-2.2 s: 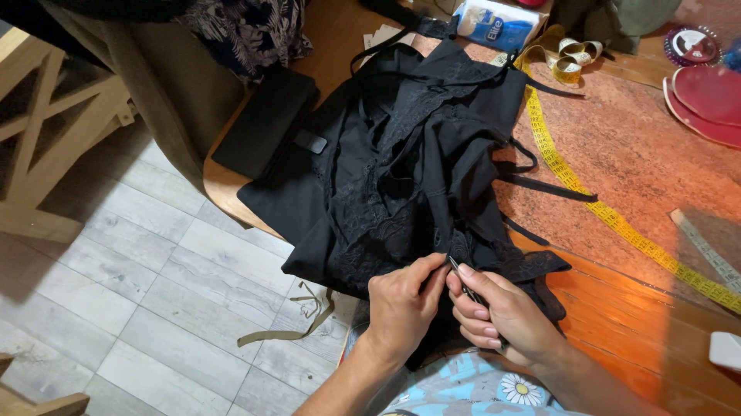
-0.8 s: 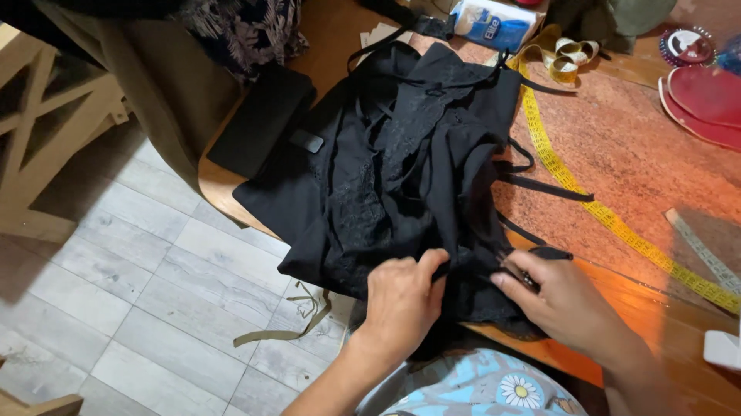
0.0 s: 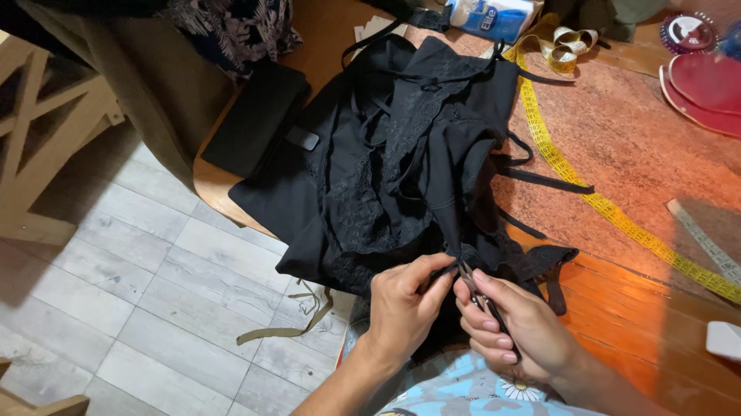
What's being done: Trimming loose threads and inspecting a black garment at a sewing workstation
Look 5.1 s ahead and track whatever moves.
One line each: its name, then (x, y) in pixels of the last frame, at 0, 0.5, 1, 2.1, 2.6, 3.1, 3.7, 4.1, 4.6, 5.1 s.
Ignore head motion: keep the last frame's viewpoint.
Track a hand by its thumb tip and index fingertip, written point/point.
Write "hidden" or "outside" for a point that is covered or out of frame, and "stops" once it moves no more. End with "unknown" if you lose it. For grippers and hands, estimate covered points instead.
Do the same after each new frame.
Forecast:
black metal thread snips: (479, 296) (480, 296) (481, 295) (538, 268) (493, 305) (479, 294) (481, 292) (482, 292) (519, 266) (520, 270)
left hand: (450, 272)/(451, 262) (453, 272)/(453, 263) (453, 274)/(453, 263) (436, 258)/(425, 274) (439, 270)/(446, 251) (445, 270)/(451, 258) (452, 274)/(453, 258) (452, 274)/(454, 259) (454, 259)/(452, 244) (445, 266)/(449, 253)
right hand: (474, 273)/(461, 300) (475, 273)/(462, 299) (476, 272)/(465, 299) (504, 259)/(519, 273) (491, 278)/(461, 308) (472, 270)/(460, 300) (477, 266)/(462, 294) (473, 268)/(467, 294) (477, 268)/(478, 242) (489, 272)/(500, 274)

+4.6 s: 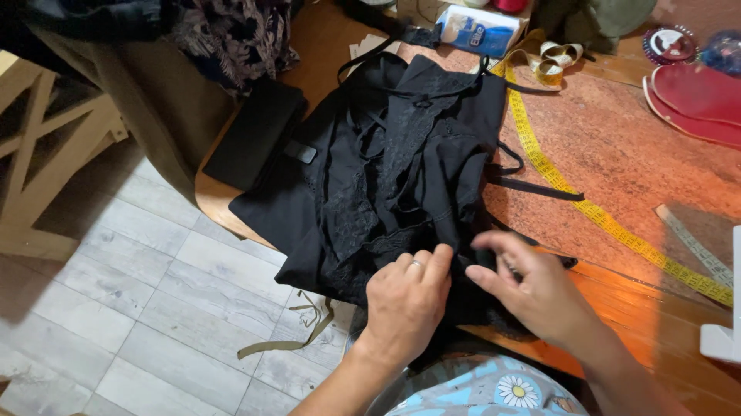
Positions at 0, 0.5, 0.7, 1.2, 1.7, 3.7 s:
black metal thread snips: (513, 270) (514, 275) (505, 281) (480, 299) (482, 296) hidden
left hand: (449, 264)/(447, 249) (441, 271)/(445, 258) (445, 272)/(451, 262) (450, 273)/(455, 261) (450, 272)/(454, 261) (379, 247)/(378, 246)
right hand: (473, 273)/(473, 248) (485, 277)/(495, 279) (521, 266)/(498, 268) (477, 275)/(464, 300) (477, 273)/(464, 297) (680, 195)/outside

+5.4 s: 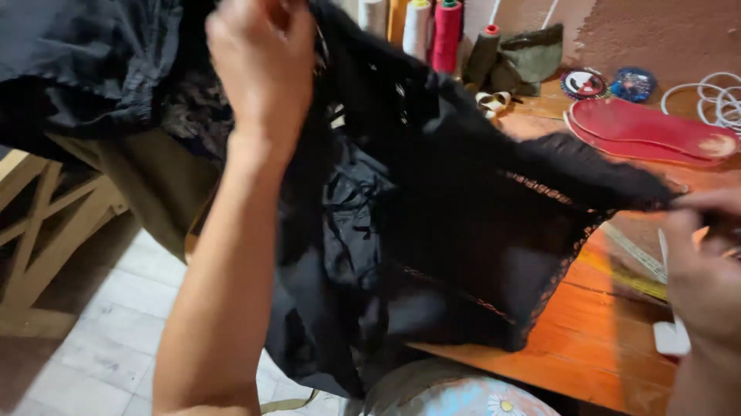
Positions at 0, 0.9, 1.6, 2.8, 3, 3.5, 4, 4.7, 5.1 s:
black lace-trimmed garment: (423, 214) (388, 241) (401, 241) (389, 239) (386, 241) stops
black metal thread snips: hidden (447, 133) (472, 136) (486, 134) (475, 136) (376, 167) stops
left hand: (298, 10)/(292, 23) (350, 175)/(355, 166) (353, 158)/(360, 159) outside (287, 235)/(251, 220) (351, 187)/(351, 182) (300, 171)/(304, 174) (348, 186)/(349, 163) (339, 165)/(337, 159)
right hand: (650, 217)/(638, 219) (420, 150)/(421, 150) (446, 145)/(448, 149) (457, 139)/(463, 143) (439, 146)/(446, 139) (366, 180)/(355, 163) (361, 182)/(362, 178) (359, 182)/(360, 178) (366, 179)/(365, 177)

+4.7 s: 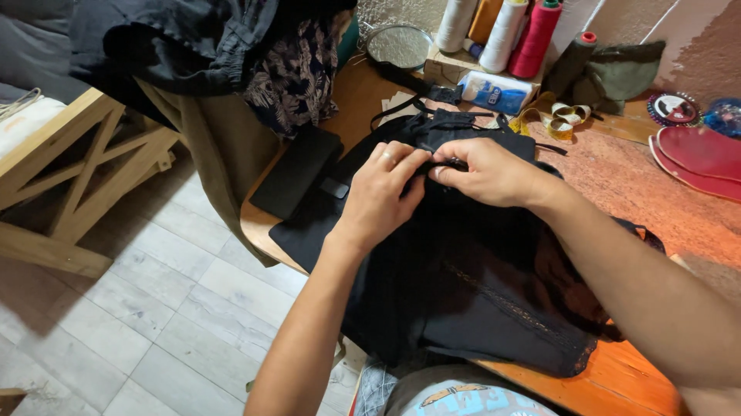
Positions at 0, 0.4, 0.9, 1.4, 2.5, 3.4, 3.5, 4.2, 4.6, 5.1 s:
black lace-trimmed garment: (452, 245) (452, 244) (447, 241) (448, 244) (442, 242) (444, 238) (443, 238) (433, 237) stops
black metal thread snips: (453, 164) (453, 162) (456, 153) (464, 151) (431, 169) (438, 166) (439, 165) (432, 163) (391, 223) (380, 207)
left hand: (423, 176)/(431, 153) (418, 153)/(418, 147) (366, 146)/(372, 141) (382, 155)/(372, 173) (403, 186)/(408, 180) (303, 162)/(311, 158) (270, 174)/(273, 170) (86, 334)/(90, 321) (366, 245)/(360, 221) (343, 226)/(348, 213)
right hand: (432, 174)/(431, 170) (440, 172)/(436, 170) (436, 165)/(436, 166) (442, 163)/(447, 168) (417, 193)/(409, 166) (423, 187)/(423, 182) (425, 185)/(426, 180) (421, 182)/(415, 179) (382, 229)/(357, 205) (366, 227)/(359, 218)

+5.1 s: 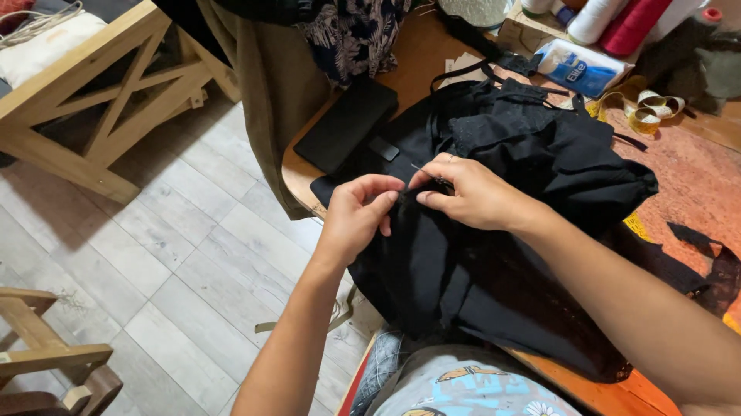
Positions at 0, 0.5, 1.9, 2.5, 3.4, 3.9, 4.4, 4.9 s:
black lace-trimmed garment: (489, 225) (489, 225) (484, 217) (485, 219) (485, 215) stops
black metal thread snips: (438, 180) (441, 174) (515, 204) (514, 205) (519, 205) (486, 220) (465, 210) (467, 203)
left hand: (393, 195)/(401, 182) (426, 211)/(414, 180) (227, 203)/(235, 186) (433, 214)/(437, 213) (192, 287)/(189, 262) (344, 233)/(343, 237) (435, 248)/(416, 213) (436, 240)/(422, 214)
right hand: (419, 200)/(411, 189) (418, 190)/(428, 199) (488, 222)/(496, 224) (489, 221)/(495, 222) (492, 220)/(500, 221) (460, 240)/(459, 205) (442, 220)/(438, 219) (441, 217)/(441, 215)

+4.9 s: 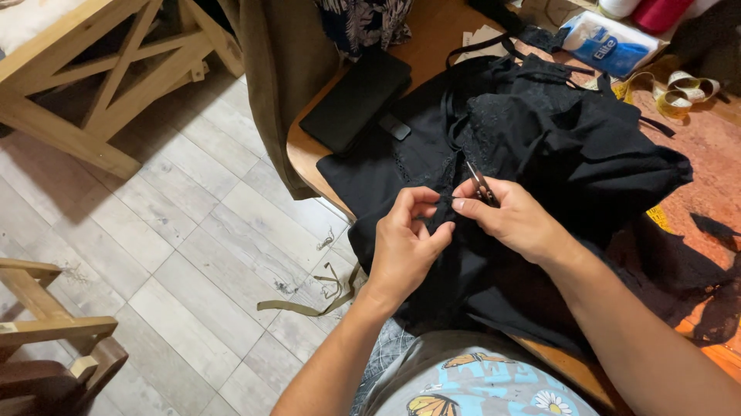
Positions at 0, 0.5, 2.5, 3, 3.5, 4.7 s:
black lace-trimmed garment: (501, 199) (501, 199) (537, 141) (647, 96) (612, 121) (541, 185)
black metal thread snips: (484, 190) (526, 169) hidden hidden hidden (624, 374)
left hand: (449, 227)/(435, 199) (451, 262)/(444, 249) outside outside outside (319, 189)/(342, 189)
right hand: (455, 203)/(455, 201) (494, 182)/(492, 175) unknown

